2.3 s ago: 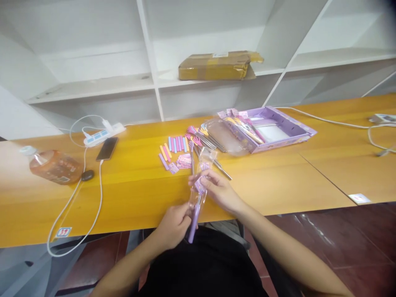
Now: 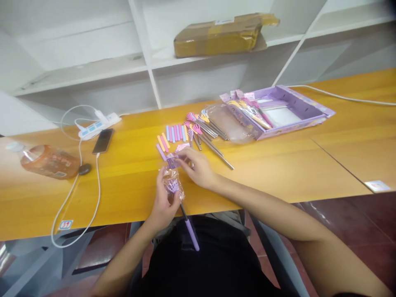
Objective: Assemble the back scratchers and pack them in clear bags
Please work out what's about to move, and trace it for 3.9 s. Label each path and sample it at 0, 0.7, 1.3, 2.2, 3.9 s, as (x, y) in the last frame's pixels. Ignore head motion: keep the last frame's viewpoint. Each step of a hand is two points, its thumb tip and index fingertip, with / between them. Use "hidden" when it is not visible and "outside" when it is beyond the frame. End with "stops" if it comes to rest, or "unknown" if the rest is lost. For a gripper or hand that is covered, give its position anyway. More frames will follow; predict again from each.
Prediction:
small purple label card: (173, 161) (179, 157) (178, 166) (178, 170) (176, 172)
left hand: (179, 191)/(165, 168) (182, 191)/(184, 171) (181, 190)/(182, 170) (180, 188)/(170, 166) (179, 188)/(170, 170)
right hand: (178, 160)/(176, 161) (183, 155)/(181, 155) (182, 161)/(178, 162) (181, 163)/(177, 167) (178, 175)/(180, 176)

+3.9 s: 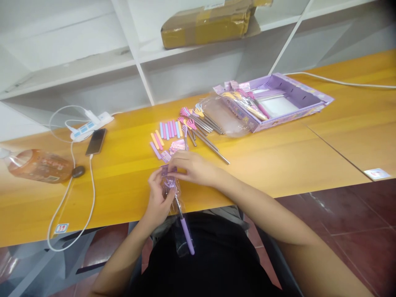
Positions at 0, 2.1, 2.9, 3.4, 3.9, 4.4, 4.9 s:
purple back scratcher: (181, 216) (249, 102) hidden hidden hidden hidden hidden
clear plastic bag: (177, 210) (246, 100) hidden hidden hidden hidden hidden
telescopic metal rod with purple claw: (186, 140) (186, 140) (186, 140) (186, 140) (184, 154) (189, 144) (199, 138)
purple handle grip: (155, 151) (155, 151) (155, 151) (155, 151) (151, 149) (152, 144) (172, 155)
left hand: (172, 187)/(161, 169) (165, 190)/(171, 187) (172, 196)/(177, 199) (151, 141)/(151, 147) (157, 148)/(154, 154) (150, 148)/(153, 153) (169, 160)/(167, 163)
right hand: (169, 175)/(171, 175) (249, 107)/(255, 101) (264, 106)/(273, 104) (192, 139)/(200, 143) (182, 155)/(191, 153) (189, 145)/(196, 148) (197, 128)/(197, 137)

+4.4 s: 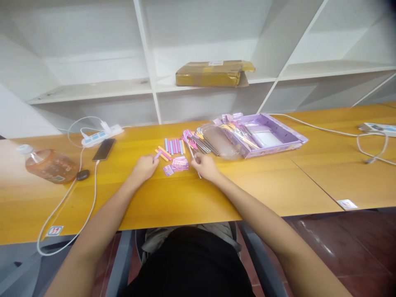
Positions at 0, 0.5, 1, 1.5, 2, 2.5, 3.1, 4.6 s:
telescopic metal rod with purple claw: (193, 158) (203, 154) (201, 154) (200, 155) (199, 156) (191, 152) (190, 157) (203, 161)
purple handle grip: (157, 156) (175, 168) (174, 166) (172, 166) (171, 166) (164, 160) (168, 163) (187, 170)
left hand: (156, 159)/(157, 164) (171, 172)/(170, 174) (172, 170)/(171, 170) (175, 168)/(176, 164) (174, 167)/(174, 165) (170, 159)/(168, 159) (173, 163)/(166, 158) (176, 180)/(172, 177)
right hand: (191, 161)/(196, 164) (199, 147)/(199, 155) (198, 148)/(198, 155) (197, 150)/(194, 159) (193, 151)/(190, 160) (216, 137)/(211, 146) (207, 142)/(200, 151) (221, 143)/(209, 151)

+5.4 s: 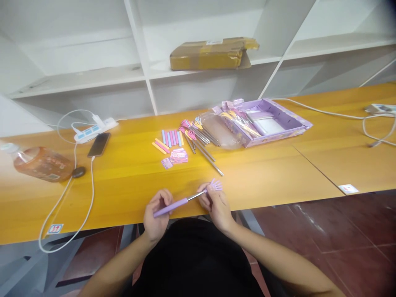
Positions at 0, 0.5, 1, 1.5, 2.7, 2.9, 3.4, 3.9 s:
telescopic metal rod with purple claw: (193, 196) (194, 198) (188, 208) (182, 192) (192, 201) (199, 208) (198, 218) (199, 217)
purple handle grip: (170, 208) (174, 207) (165, 213) (91, 212) (115, 210) (145, 212) (180, 219) (182, 219)
left hand: (159, 197)/(166, 207) (165, 197)/(168, 207) (172, 201)/(170, 216) (94, 195)/(83, 215) (116, 198)/(113, 211) (142, 201)/(141, 215) (174, 205)/(172, 222) (179, 207)/(182, 221)
right hand: (208, 184)/(199, 193) (208, 185)/(195, 195) (204, 193)/(193, 208) (269, 159)/(274, 173) (272, 183)/(268, 185) (259, 193)/(253, 198) (229, 205)/(223, 213) (223, 207)/(219, 216)

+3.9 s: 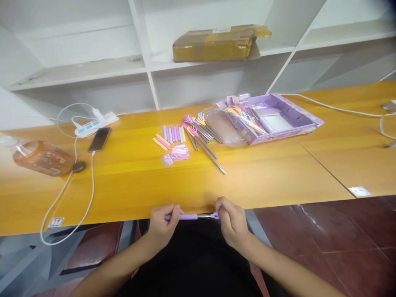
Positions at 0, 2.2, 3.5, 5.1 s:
telescopic metal rod with purple claw: (199, 216) (216, 200) (199, 211) (205, 196)
purple handle grip: (181, 217) (119, 206) (182, 212) (117, 201)
left hand: (178, 205)/(182, 219) (115, 200)/(111, 213) (178, 206)/(178, 216) (117, 202)/(114, 209)
right hand: (224, 207)/(220, 216) (318, 176)/(320, 194) (212, 198)/(223, 212) unknown

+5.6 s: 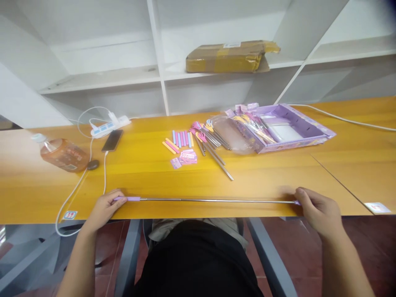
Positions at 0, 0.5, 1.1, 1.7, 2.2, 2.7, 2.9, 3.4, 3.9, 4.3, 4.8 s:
telescopic metal rod with purple claw: (210, 200) (216, 202) (206, 194) (204, 192) (197, 184) (197, 184) (196, 184) (185, 177) (193, 182) (215, 185) (197, 209)
purple handle grip: (126, 199) (138, 203) (179, 198) (190, 199) (184, 195) (183, 195) (183, 195) (178, 189) (185, 193) (201, 195) (217, 215)
clear plastic bag: hidden hidden hidden hidden hidden (231, 131) (232, 127) (233, 138) (169, 161) (177, 162) (147, 160)
left hand: (128, 197)/(121, 205) (145, 202)/(135, 211) (185, 198)/(178, 208) (191, 199)/(187, 209) (184, 198)/(187, 193) (184, 198)/(188, 193) (183, 198)/(188, 193) (180, 197)/(191, 199) (194, 208)/(195, 214) (194, 208)/(195, 215) (173, 185)/(172, 189)

